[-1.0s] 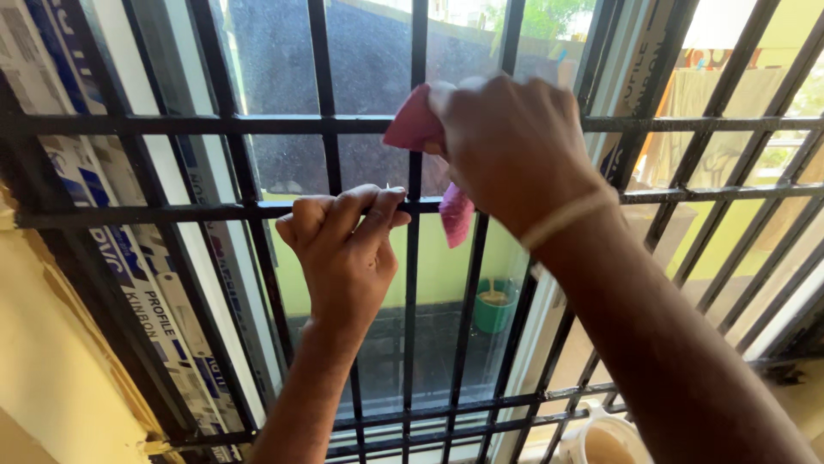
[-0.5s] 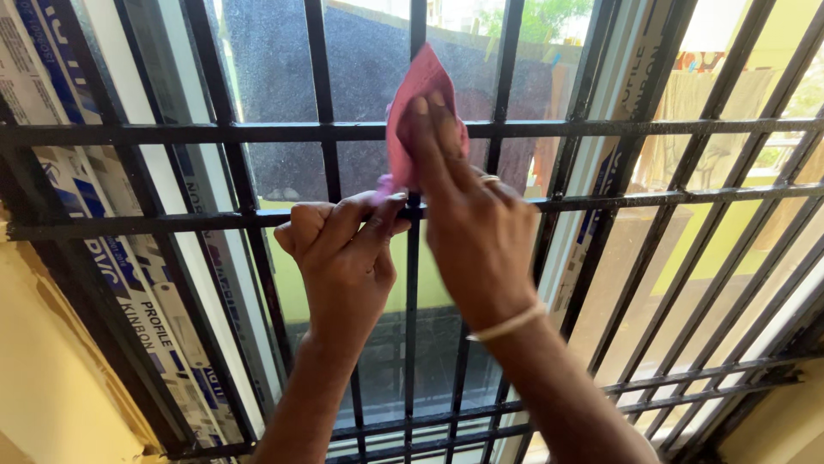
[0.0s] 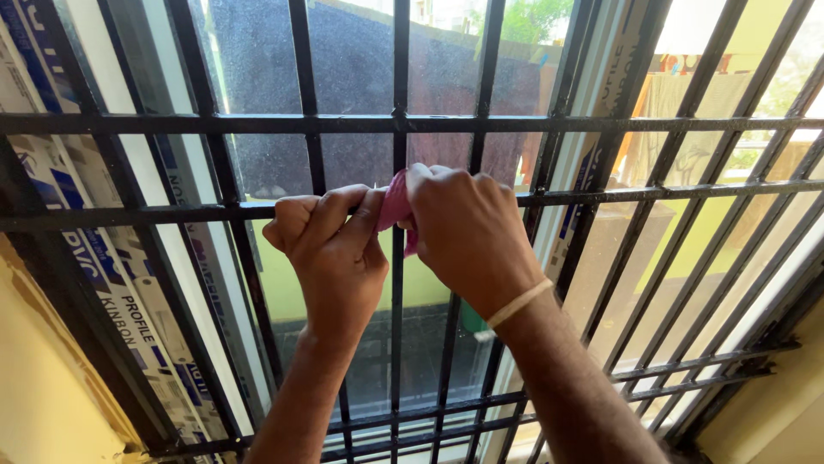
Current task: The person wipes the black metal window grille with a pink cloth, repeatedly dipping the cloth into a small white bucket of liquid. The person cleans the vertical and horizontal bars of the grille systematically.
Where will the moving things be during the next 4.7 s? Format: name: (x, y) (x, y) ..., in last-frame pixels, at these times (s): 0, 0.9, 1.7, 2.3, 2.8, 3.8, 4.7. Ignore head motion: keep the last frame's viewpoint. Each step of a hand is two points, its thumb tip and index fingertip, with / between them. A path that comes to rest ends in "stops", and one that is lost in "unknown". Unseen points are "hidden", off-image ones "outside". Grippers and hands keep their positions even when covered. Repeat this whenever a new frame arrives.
pink cloth: (398, 206) (456, 222) (385, 198) (458, 222) (512, 216) (454, 184) (476, 195)
left hand: (379, 214)/(381, 194) (392, 214)/(383, 197) (372, 219)/(362, 197) (374, 210)/(362, 196) (463, 223)/(461, 216) (397, 193)/(381, 212) (394, 197)/(382, 203)
right hand: (411, 216)/(425, 206) (449, 241)/(457, 202) (377, 167)/(389, 168) (465, 225)/(446, 239) (493, 222)/(497, 205) (466, 175)/(479, 171) (488, 198)/(486, 199)

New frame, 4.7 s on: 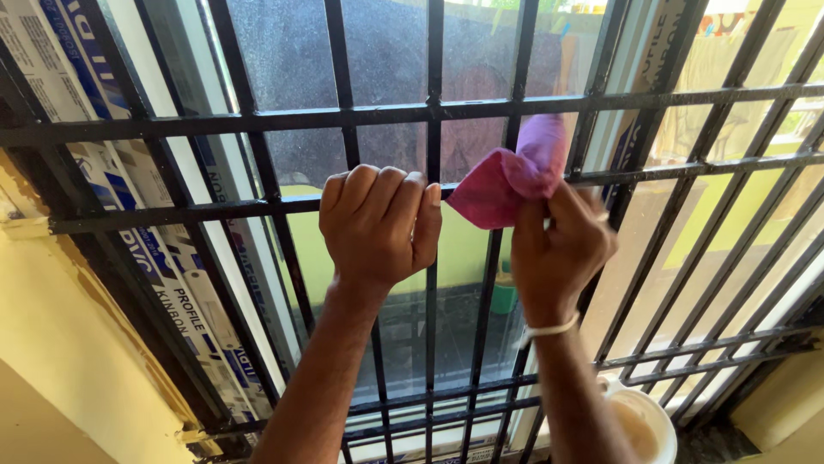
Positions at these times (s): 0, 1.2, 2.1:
pink cloth: (512, 177) (555, 156) (571, 175)
right hand: (526, 180)/(523, 180) (566, 122)/(571, 125) (535, 175)/(539, 177)

